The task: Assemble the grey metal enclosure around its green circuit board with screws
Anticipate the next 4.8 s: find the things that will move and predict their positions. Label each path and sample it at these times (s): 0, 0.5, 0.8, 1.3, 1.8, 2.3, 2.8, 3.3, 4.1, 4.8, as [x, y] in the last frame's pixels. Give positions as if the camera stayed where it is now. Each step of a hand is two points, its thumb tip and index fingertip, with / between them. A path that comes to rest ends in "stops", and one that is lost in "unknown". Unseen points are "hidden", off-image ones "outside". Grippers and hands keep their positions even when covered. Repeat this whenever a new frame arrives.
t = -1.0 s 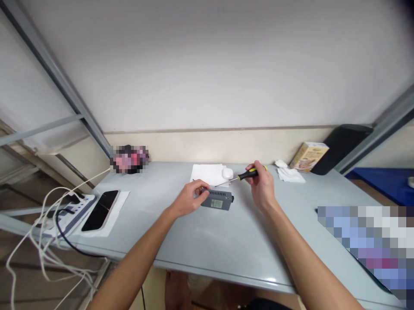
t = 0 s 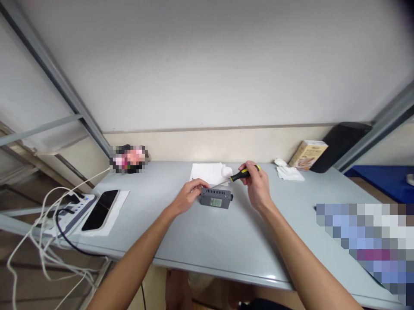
black and yellow screwdriver: [238, 176] [234, 178] [231, 179] [230, 180] [228, 181] [210, 171] [224, 173] [225, 169] [217, 172] [215, 173]
left hand: [201, 190]/[208, 191] [203, 188]/[209, 191] [205, 190]/[210, 191] [203, 191]/[210, 191] [203, 191]/[210, 190] [203, 192]/[209, 191] [202, 191]/[210, 190] [205, 192]/[210, 191] [183, 178]/[189, 178] [194, 181]/[196, 181]
right hand: [246, 162]/[240, 171] [241, 164]/[235, 174] [238, 165]/[233, 175] [238, 166]/[233, 177] [231, 169]/[230, 178] [213, 167]/[206, 157] [229, 158]/[228, 165] [237, 159]/[232, 166] [224, 164]/[220, 168] [223, 165]/[219, 170]

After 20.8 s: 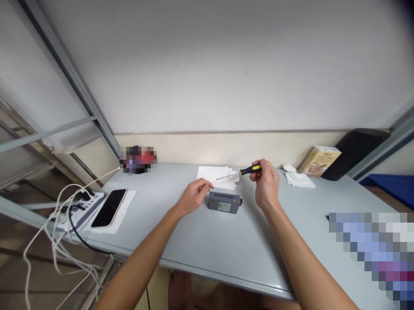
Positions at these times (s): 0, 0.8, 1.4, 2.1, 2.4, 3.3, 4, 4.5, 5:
black and yellow screwdriver: [246, 171] [248, 175] [262, 179] [269, 181] [267, 181] [261, 183] [265, 182] [267, 183] [262, 180]
left hand: [207, 185]/[212, 190] [213, 196]/[216, 194] [213, 200]/[217, 198] [240, 207]/[242, 201] [237, 203]/[240, 200] [238, 201]/[238, 201] [237, 201]/[239, 201] [236, 199]/[237, 200] [231, 195]/[234, 198]
right hand: [261, 159]/[253, 166] [261, 160]/[254, 169] [274, 160]/[268, 170] [281, 161]/[274, 171] [278, 161]/[272, 171] [275, 163]/[268, 174] [280, 164]/[272, 174] [284, 163]/[274, 173] [280, 162]/[269, 171]

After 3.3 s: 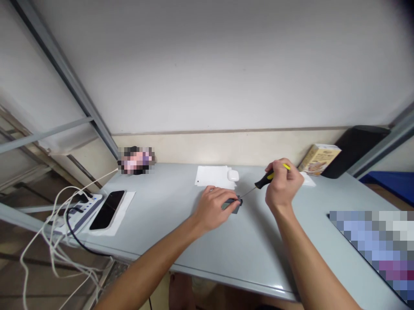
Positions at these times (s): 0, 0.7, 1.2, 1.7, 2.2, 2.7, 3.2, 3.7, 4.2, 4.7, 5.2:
left hand: [238, 201]/[238, 201] [237, 201]/[239, 201] [236, 199]/[237, 199] [231, 195]/[234, 198] [230, 195]/[233, 198] [230, 194]/[231, 196] [230, 194]/[232, 196] [235, 202]/[235, 196] [235, 202]/[236, 199] [234, 203]/[237, 204] [232, 203]/[236, 204]
right hand: [276, 162]/[268, 173] [281, 162]/[272, 173] [284, 162]/[275, 172] [280, 161]/[269, 170] [280, 161]/[268, 171] [279, 162]/[267, 172] [275, 164]/[265, 173] [281, 163]/[272, 172] [274, 163]/[269, 174] [264, 162]/[251, 155] [266, 162]/[262, 162]

